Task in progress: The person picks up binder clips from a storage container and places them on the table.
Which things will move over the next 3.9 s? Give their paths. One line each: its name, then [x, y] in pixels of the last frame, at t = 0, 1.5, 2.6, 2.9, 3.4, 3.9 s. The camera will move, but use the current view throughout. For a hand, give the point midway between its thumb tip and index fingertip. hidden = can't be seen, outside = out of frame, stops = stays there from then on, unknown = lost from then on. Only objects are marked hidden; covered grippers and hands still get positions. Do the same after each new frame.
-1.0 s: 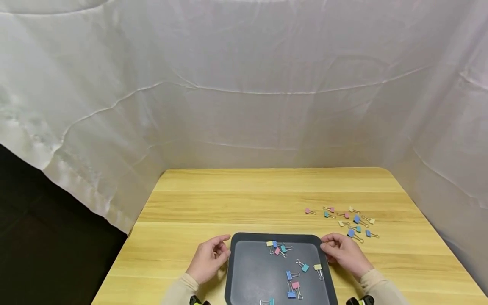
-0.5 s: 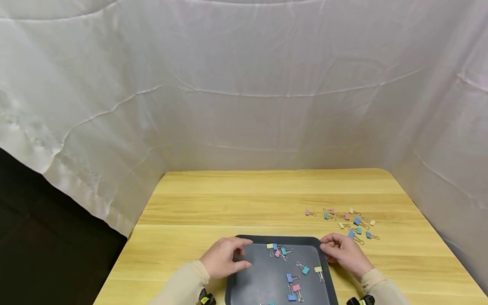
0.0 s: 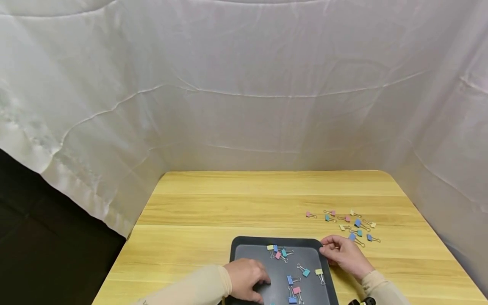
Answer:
teal binder clip: hidden hidden [281, 295] [268, 255] [240, 222] [213, 214]
left hand: [268, 292] outside [279, 295] [267, 257] [240, 225] [214, 216]

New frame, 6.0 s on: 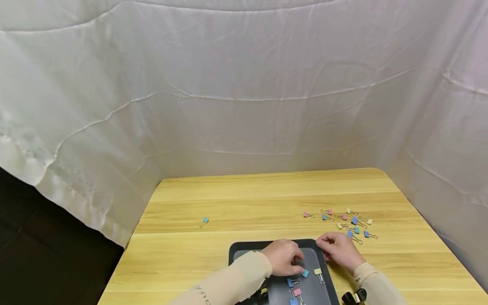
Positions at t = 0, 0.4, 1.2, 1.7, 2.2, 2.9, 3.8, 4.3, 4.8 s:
teal binder clip: [305, 274] [306, 273] [283, 229] [234, 219] [210, 229] [205, 230] stops
left hand: [305, 267] [308, 275] [284, 232] [237, 221] [211, 233] [208, 233] [241, 230] [269, 239] [294, 251]

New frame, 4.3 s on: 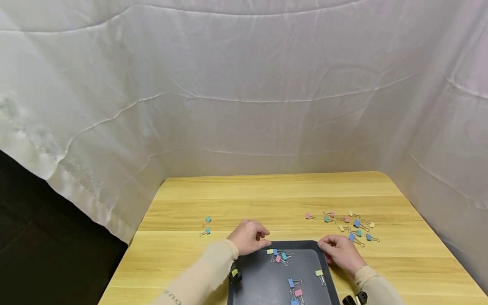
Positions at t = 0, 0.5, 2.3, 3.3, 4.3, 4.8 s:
yellow binder clip: [319, 274] [319, 274] [322, 284] [302, 271] [228, 220] [214, 223]
left hand: [271, 239] [296, 252] [320, 285] [294, 272] [224, 223] [214, 225]

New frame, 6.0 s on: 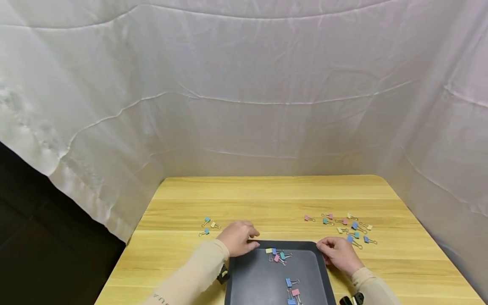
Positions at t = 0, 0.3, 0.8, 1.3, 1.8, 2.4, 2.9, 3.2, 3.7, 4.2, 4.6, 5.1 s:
blue binder clip: [289, 282] [289, 282] [289, 282] [291, 283] [290, 284] [270, 242] [226, 219] [198, 223] [189, 228] stops
left hand: [261, 240] [276, 251] [296, 278] [296, 283] [293, 285] [272, 242] [229, 218] [201, 223] [191, 231] [198, 227] [222, 229] [261, 246]

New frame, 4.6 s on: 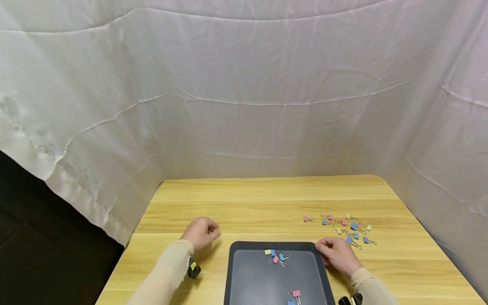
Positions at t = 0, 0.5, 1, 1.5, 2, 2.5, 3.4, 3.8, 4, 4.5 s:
blue binder clip: [291, 302] [291, 302] [291, 302] [297, 304] [294, 289] [288, 275] [279, 250] [262, 227] [251, 219] [230, 217]
left hand: [221, 231] [260, 248] [289, 287] [299, 303] [295, 289] unknown

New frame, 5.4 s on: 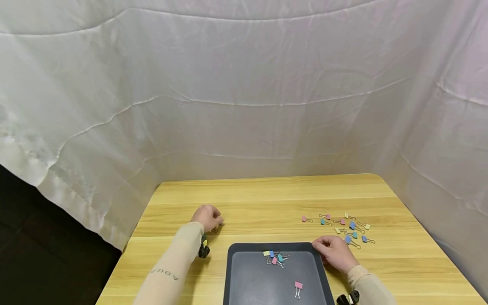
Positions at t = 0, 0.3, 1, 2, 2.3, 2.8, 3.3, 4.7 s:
pink binder clip: [298, 286] [298, 286] [298, 286] [300, 284] [302, 283] [296, 266] [260, 228] hidden
left hand: [224, 217] [239, 218] [290, 257] [298, 289] [301, 286] [297, 268] [264, 229] [237, 224]

